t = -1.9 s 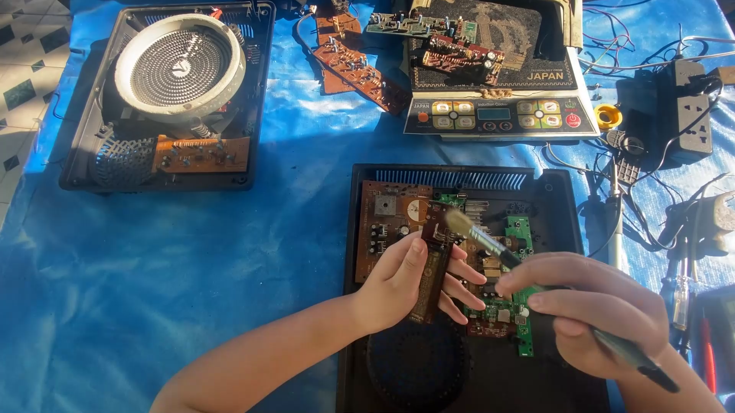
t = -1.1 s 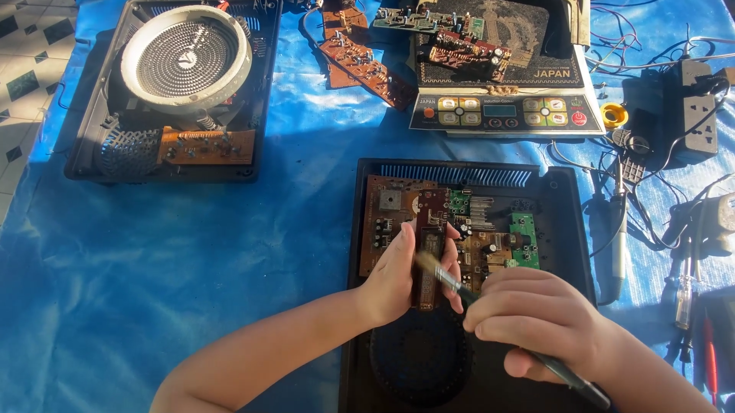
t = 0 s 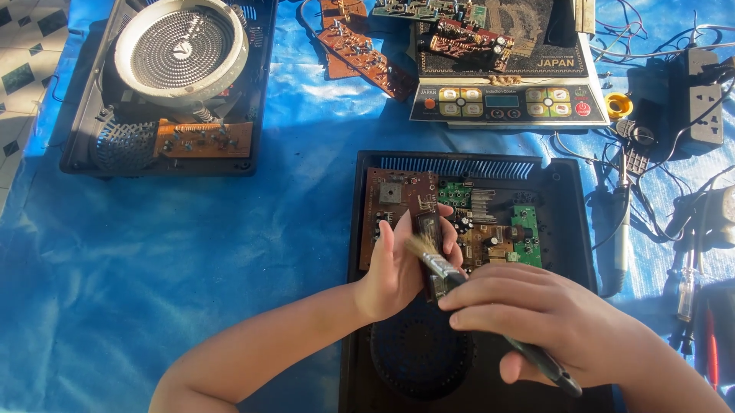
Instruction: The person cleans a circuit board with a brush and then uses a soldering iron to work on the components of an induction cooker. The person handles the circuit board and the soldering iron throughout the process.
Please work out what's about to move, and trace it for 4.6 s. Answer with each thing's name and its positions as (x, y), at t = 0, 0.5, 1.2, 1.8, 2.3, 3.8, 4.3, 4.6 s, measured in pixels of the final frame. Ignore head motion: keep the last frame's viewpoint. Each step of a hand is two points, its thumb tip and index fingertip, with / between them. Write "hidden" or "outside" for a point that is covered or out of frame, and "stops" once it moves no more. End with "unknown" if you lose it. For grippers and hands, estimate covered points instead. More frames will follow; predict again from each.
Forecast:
paintbrush with dark handle: (488, 312) (502, 329) (524, 338) (536, 272) (540, 276) (509, 277) (497, 327) (525, 272)
narrow display circuit board: (428, 237) (426, 230) (416, 231) (432, 254) (433, 254) (417, 262) (411, 248) (423, 264)
left hand: (384, 221)/(451, 216) (381, 223)/(447, 198) (397, 202)/(446, 195) (412, 225)/(484, 228) (415, 227)/(482, 232) (406, 206)/(429, 262) (394, 195)/(427, 227) (418, 212)/(457, 250)
right hand: (500, 368)/(448, 320) (508, 382)/(466, 349) (549, 406)/(491, 349) (532, 332)/(508, 287) (537, 316)/(509, 286) (509, 322)/(480, 303) (495, 352)/(471, 354) (528, 316)/(497, 292)

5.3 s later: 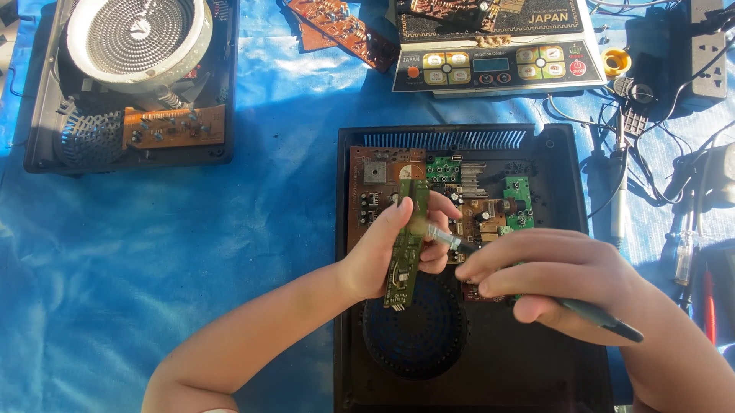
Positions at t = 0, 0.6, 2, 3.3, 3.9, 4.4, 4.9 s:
paintbrush with dark handle: (517, 276) (473, 333) (573, 388) (527, 363) (489, 369) (484, 356) (484, 350)
narrow display circuit board: (407, 244) (395, 233) (390, 258) outside outside outside outside
left hand: (412, 200)/(456, 214) (373, 178)/(439, 190) (402, 212)/(422, 231) outside/(351, 392) outside/(306, 404) outside/(370, 412) outside/(392, 411)
right hand: (524, 310)/(482, 290) (452, 374)/(451, 351) outside outside/(475, 385) outside/(483, 411) outside/(459, 395) (459, 395)/(469, 391)

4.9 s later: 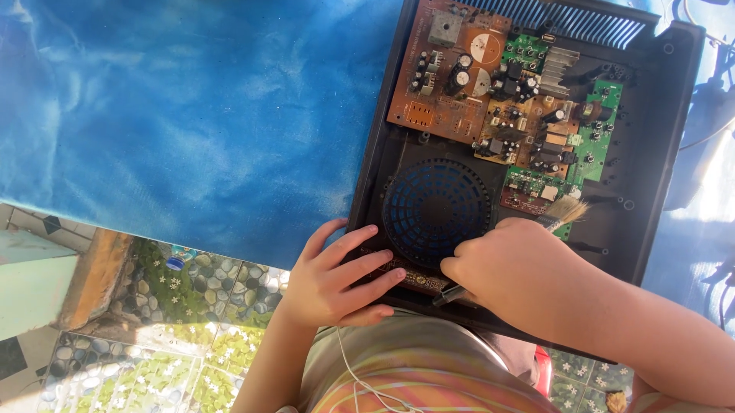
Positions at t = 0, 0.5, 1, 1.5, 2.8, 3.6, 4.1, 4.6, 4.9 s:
paintbrush with dark handle: (509, 252) (511, 245) (693, 38) outside outside outside outside outside outside
left hand: (388, 313)/(401, 275) (389, 300)/(403, 275) (397, 301)/(413, 268) (407, 264)/(398, 257) unknown
right hand: (468, 288)/(480, 287) (457, 295)/(487, 275) (610, 40)/(621, 16) outside (570, 217)/(702, 117) outside outside outside outside

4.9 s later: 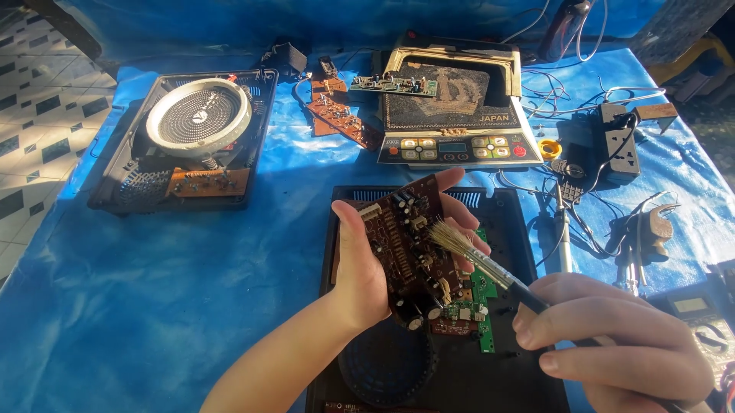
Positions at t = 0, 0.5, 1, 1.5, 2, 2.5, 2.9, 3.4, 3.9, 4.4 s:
paintbrush with dark handle: (546, 310) (603, 335) (549, 320) (548, 325) (560, 325) (579, 333) (562, 343) (541, 354) (574, 352) (566, 356)
dark brown circuit board with capacitors: (411, 250) (431, 282) (468, 318) (462, 328) (450, 316) (435, 285) (421, 266) (431, 275) (444, 283) (412, 244)
left hand: (338, 209)/(460, 173) (389, 307)/(475, 197) (458, 406)/(505, 241) (454, 409)/(494, 252) (417, 387)/(501, 251) (365, 265)/(478, 214) (352, 232)/(462, 194) (374, 241)/(475, 202) (420, 215)/(502, 219) (338, 189)/(432, 169)
right hand: (626, 391)/(542, 366) (617, 350)/(550, 300) (487, 296)/(492, 285) (480, 301)/(483, 285) (484, 317)/(496, 311) outside/(633, 410) outside/(588, 384) outside/(545, 398) (614, 389)/(556, 378) outside/(551, 382)

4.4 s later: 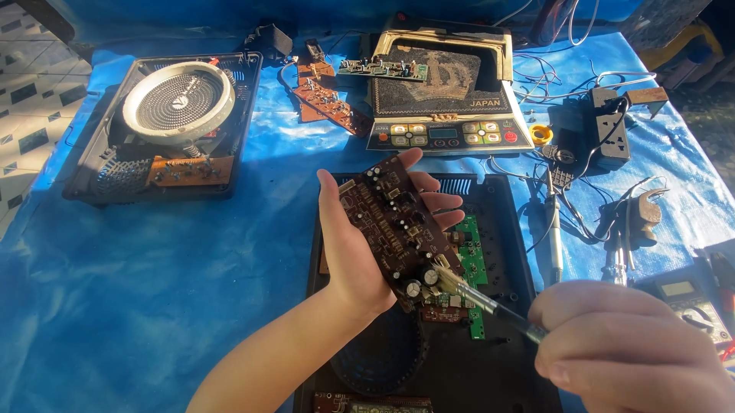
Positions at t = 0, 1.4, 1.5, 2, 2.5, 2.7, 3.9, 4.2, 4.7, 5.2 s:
paintbrush with dark handle: (557, 344) (568, 313) (558, 320) (553, 296) (540, 304) (543, 299) (520, 321) (533, 316) (548, 323) (513, 334)
dark brown circuit board with capacitors: (399, 232) (429, 269) (422, 268) (426, 265) (422, 261) (426, 265) (381, 235) (390, 238) (392, 239) (404, 245)
left hand: (320, 176)/(419, 154) (386, 204)/(487, 206) (382, 206)/(471, 198) (398, 213)/(458, 199) (372, 220)/(447, 194) (379, 225)/(460, 200) (304, 205)/(423, 162) (316, 192)/(436, 165) (315, 190)/(429, 167) (342, 218)/(441, 177)
right hand: (560, 404)/(541, 372) (595, 373)/(612, 369) (558, 395)/(577, 376) (601, 377)/(578, 351) (627, 358)/(598, 348) (603, 380)/(595, 348) (563, 354)/(533, 356) (609, 348)/(552, 343) (625, 351)/(574, 357) (541, 387)/(496, 383)

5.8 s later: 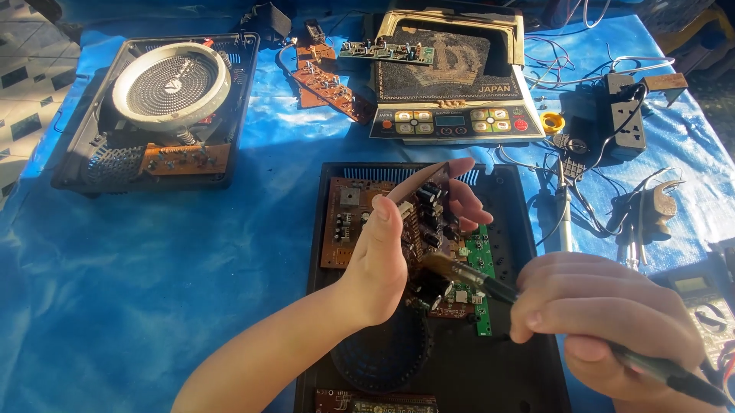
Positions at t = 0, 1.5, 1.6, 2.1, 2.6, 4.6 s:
paintbrush with dark handle: (551, 319) (564, 255) (568, 263) (551, 296) (511, 268) (573, 360)
dark brown circuit board with capacitors: (423, 241) (424, 237) (418, 232) (390, 212) (416, 236) (475, 387)
left hand: (383, 203)/(470, 166) (367, 187)/(473, 169) (359, 180)/(469, 164) (317, 154)/(427, 136) (357, 209)/(450, 149) unknown
right hand: (573, 335)/(524, 318) (636, 294)/(570, 270) (649, 298)/(581, 274) (593, 326)/(532, 318) (468, 255)/(457, 241) (531, 382)/(502, 379)

